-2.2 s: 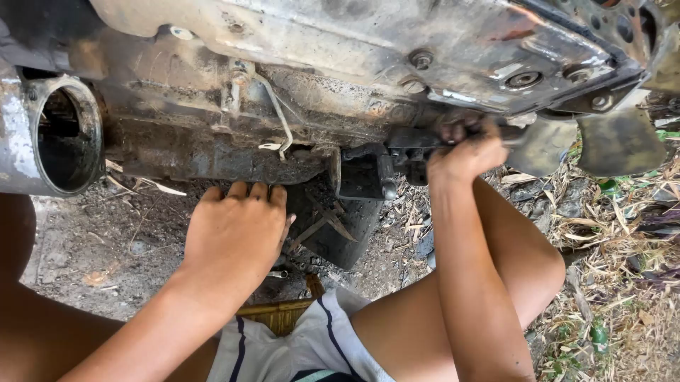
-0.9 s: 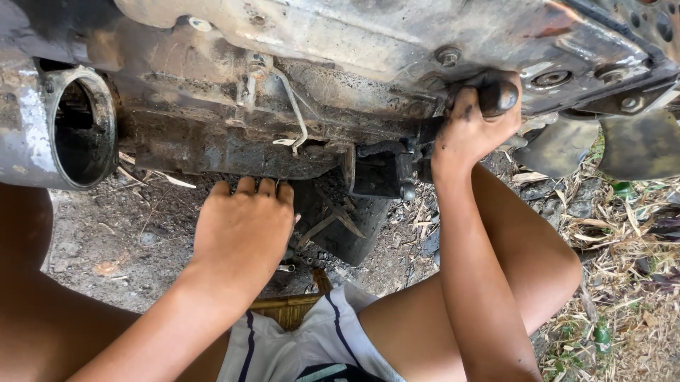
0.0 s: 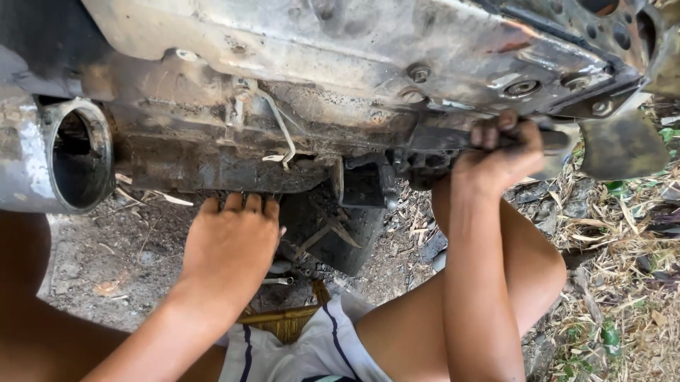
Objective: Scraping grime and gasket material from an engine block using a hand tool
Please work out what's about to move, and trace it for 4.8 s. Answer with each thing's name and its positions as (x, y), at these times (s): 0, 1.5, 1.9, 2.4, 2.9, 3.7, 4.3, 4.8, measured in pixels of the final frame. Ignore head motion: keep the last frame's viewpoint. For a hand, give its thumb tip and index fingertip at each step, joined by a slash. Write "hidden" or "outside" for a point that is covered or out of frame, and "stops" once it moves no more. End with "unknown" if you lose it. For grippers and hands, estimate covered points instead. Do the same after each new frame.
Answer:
metal scraper with dark yellowish handle: (489, 139) (465, 129) (485, 137) (444, 143) (397, 209) (448, 223) (422, 184) (405, 177)
left hand: (263, 231)/(261, 216) (264, 234)/(264, 223) (267, 241)/(259, 221) (263, 242)/(257, 229) (267, 244)/(261, 229) (285, 247)/(272, 227) (284, 245)/(272, 230) (277, 245)/(270, 230)
right hand: (517, 123)/(533, 124) (483, 115)/(531, 97) (517, 119)/(529, 115) (448, 139)/(448, 122) (427, 187)/(431, 184) (500, 243)/(483, 231) (419, 206)/(423, 195) (398, 199)/(405, 194)

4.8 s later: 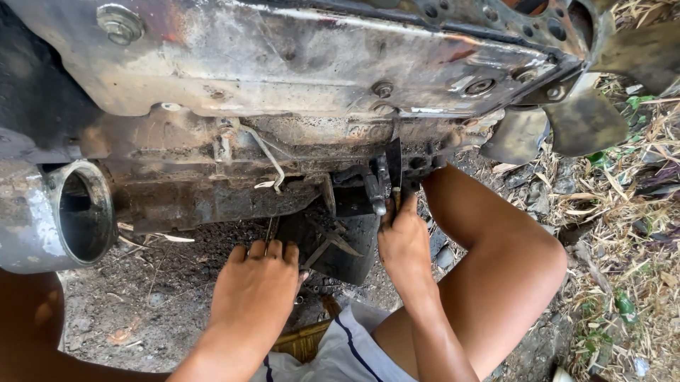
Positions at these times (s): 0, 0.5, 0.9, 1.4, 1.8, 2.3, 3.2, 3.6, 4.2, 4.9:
metal scraper with dark yellowish handle: (396, 189) (390, 184) (409, 185) (406, 191) (423, 172) (411, 166) (409, 189) (411, 175) (405, 191) (401, 167)
left hand: (286, 269)/(278, 256) (276, 280)/(275, 263) (277, 280)/(272, 264) (286, 285)/(282, 268) (278, 284)/(278, 263) (284, 283)/(278, 265) (270, 276)/(266, 258) (278, 270)/(273, 256) (281, 269)/(269, 257) (265, 268)/(277, 255)
right hand: (392, 210)/(399, 204) (385, 212)/(391, 199) (407, 201)/(410, 193) (407, 212)/(414, 206) (421, 175)/(430, 168) (416, 177)/(421, 157) (401, 190)/(389, 172) (404, 175)/(415, 170) (389, 174)/(391, 175) (410, 184)/(410, 154)

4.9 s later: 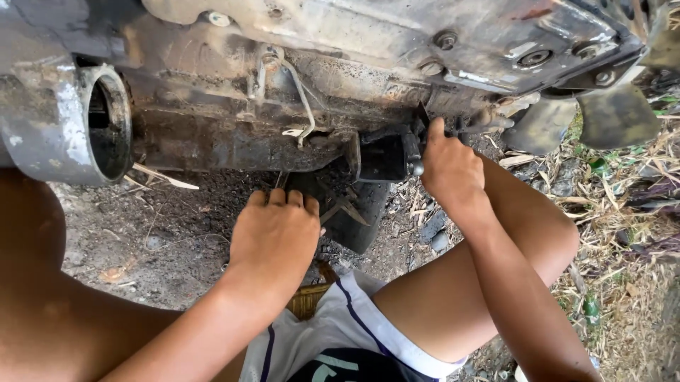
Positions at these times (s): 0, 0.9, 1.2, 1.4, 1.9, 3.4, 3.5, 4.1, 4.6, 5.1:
metal scraper with dark yellowish handle: (431, 141) (463, 155) (443, 147) (451, 149) (451, 149) (447, 147) (449, 144) (459, 139) (462, 128) (456, 126)
left hand: (290, 224)/(300, 213) (309, 226)/(299, 204) (319, 221)/(299, 208) (320, 223)/(298, 205) (316, 226)/(295, 211) (293, 224)/(291, 210) (294, 223)/(292, 209) (303, 227)/(292, 208) (301, 223)/(287, 208) (304, 221)/(280, 206)
right hand: (439, 159)/(442, 129) (456, 149)/(465, 145) (439, 137)/(445, 139) (442, 132)/(443, 138) (444, 135)/(446, 144) (429, 141)/(440, 145) (434, 159)/(447, 142) (431, 127)/(433, 138) (449, 119)/(452, 120) (434, 113)/(445, 124)

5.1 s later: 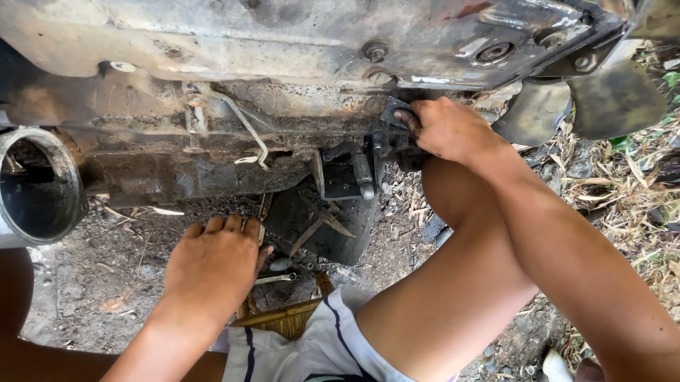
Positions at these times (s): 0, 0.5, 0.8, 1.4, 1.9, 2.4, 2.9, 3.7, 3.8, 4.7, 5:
metal scraper with dark yellowish handle: (427, 126) (422, 131) (436, 132) (412, 161) (400, 162) (416, 152) (431, 160) (411, 159) (405, 163) (418, 161) (415, 160)
left hand: (264, 248)/(240, 233) (262, 248)/(236, 234) (257, 248)/(234, 236) (262, 250)/(238, 234) (255, 247)/(237, 232) (257, 253)/(233, 240) (240, 254)/(232, 243) (231, 251)/(229, 235) (235, 255)/(228, 238) (238, 262)/(231, 245) (238, 266)/(233, 242)
right hand: (400, 115)/(417, 124) (390, 116)/(407, 140) (421, 118)/(432, 124) (405, 141)/(412, 140) (395, 130)/(400, 143) (405, 128)/(406, 131) (413, 131)/(416, 140) (405, 149)/(398, 154) (397, 149)/(399, 147) (403, 135)/(402, 151) (403, 131)/(413, 140)

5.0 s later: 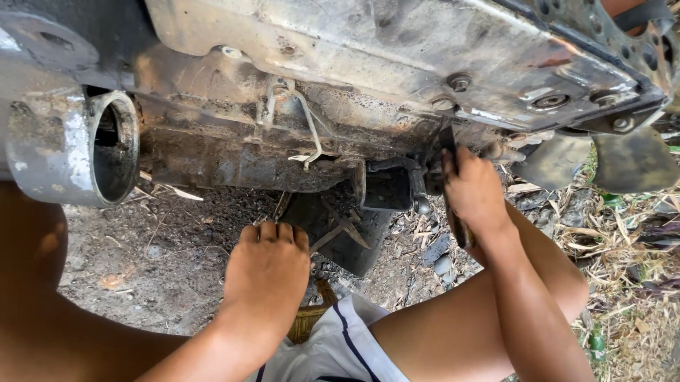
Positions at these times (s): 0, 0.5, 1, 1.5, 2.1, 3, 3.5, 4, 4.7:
metal scraper with dark yellowish handle: (454, 186) (452, 187) (452, 197) (425, 192) (401, 262) (384, 221) (471, 171) (455, 165) (454, 169)
left hand: (280, 262)/(276, 238) (289, 257)/(282, 244) (303, 254)/(280, 233) (303, 253)/(280, 238) (359, 259)/(350, 205) (333, 218)/(336, 211) (323, 236)/(321, 207) (328, 232)/(329, 202) (321, 230)/(319, 204)
right hand: (448, 157)/(454, 167) (439, 156)/(435, 170) (446, 162)/(444, 182) (412, 155)/(410, 170) (400, 267)/(406, 276) (416, 234)/(413, 214) (468, 192)/(486, 171) (445, 176)/(459, 160) (450, 187)/(446, 162)

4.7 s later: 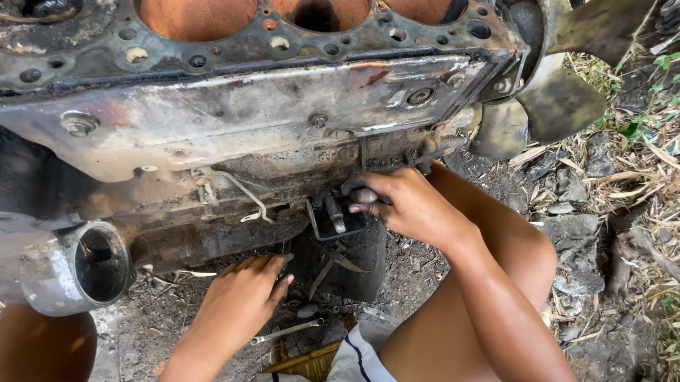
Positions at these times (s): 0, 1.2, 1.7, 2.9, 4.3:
metal scraper with dark yellowish handle: (359, 193) (338, 179) (345, 175) (300, 180) (386, 157)
left hand: (285, 279)/(282, 256) (287, 277)/(283, 255) (285, 277)/(279, 256) (261, 235)/(256, 197) (262, 245)/(259, 207)
right hand: (364, 209)/(348, 191) (337, 195)/(336, 180) (351, 195)/(341, 176) (301, 195)/(299, 184) (404, 131)/(410, 143)

